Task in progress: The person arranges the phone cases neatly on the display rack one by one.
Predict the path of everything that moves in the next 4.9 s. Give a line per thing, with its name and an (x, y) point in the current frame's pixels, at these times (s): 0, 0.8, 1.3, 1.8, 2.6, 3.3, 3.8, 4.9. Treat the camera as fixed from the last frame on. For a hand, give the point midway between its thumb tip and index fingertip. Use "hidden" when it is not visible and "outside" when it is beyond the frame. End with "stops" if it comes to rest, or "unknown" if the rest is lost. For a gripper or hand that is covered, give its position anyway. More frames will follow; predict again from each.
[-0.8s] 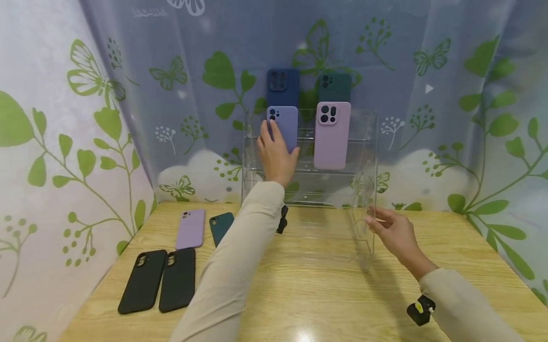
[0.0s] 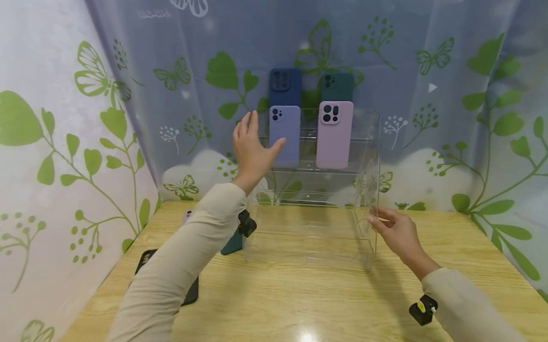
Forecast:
black phone case: (146, 261) (146, 261) (150, 279) (149, 279) (155, 245) (208, 189) (260, 166) (326, 157)
left hand: (269, 127) (189, 205) (161, 247) (161, 256) (163, 224) (210, 173) (257, 148) (320, 146)

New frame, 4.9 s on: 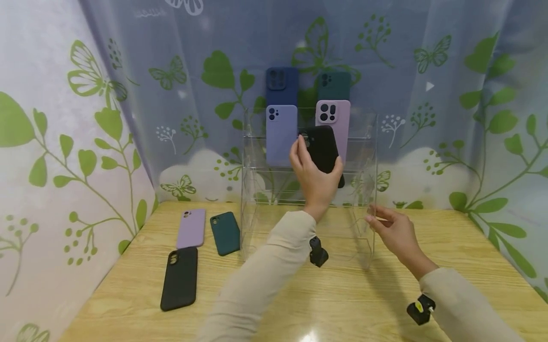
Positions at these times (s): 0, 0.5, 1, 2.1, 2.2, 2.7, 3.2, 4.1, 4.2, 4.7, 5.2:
black phone case: (323, 157) (327, 166) stops
black phone case: (180, 278) (180, 278) (180, 278) (180, 278) (180, 278) (180, 278) (180, 278) (178, 279) (178, 278) (176, 279) (177, 248)
left hand: (317, 146) (325, 156) (330, 161) (325, 155) (319, 152) (263, 150) (208, 189) (191, 250) (191, 251) (190, 253) (188, 218)

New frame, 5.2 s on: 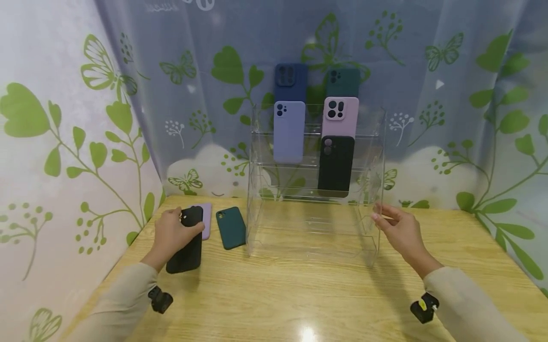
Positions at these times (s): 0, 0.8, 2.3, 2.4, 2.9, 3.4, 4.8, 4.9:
black phone case: (187, 239) (235, 165) (290, 162) stops
left hand: (195, 212) (238, 139) (294, 144) (295, 144) (295, 143) (274, 134) (205, 214) (205, 216)

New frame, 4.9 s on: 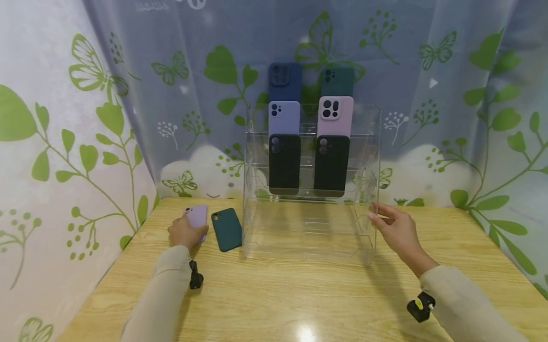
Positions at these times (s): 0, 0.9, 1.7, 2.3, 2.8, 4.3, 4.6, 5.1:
lilac phone case: (195, 222) (192, 251) (187, 235) (197, 203) (228, 185) (332, 195) stops
left hand: (201, 218) (198, 236) (197, 215) (199, 183) (230, 166) (329, 181) stops

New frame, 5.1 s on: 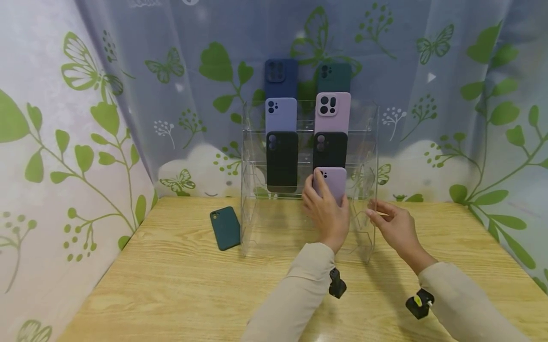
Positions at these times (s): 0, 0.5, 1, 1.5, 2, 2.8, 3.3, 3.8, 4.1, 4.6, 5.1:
dark green phone case: (225, 228) (225, 228) (225, 228) (225, 228) (227, 228) (205, 244) (204, 245) (205, 244) (201, 238) (202, 205) (237, 177)
left hand: (328, 181) (318, 173) (260, 169) (219, 194) (230, 218) (210, 236) (217, 224) (217, 224) (212, 215) (212, 181) (243, 153)

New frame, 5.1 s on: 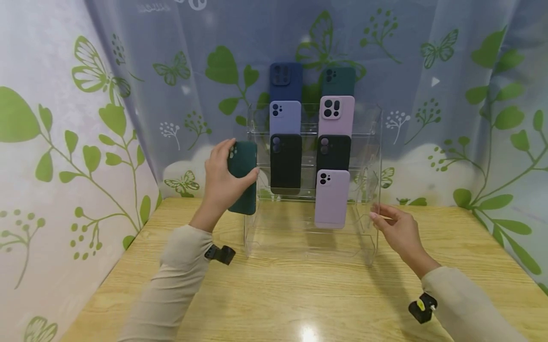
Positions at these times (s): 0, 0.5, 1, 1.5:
dark green phone case: (242, 178) (277, 179) (286, 196) (287, 196)
left hand: (248, 154) (277, 162) (290, 180) (291, 180)

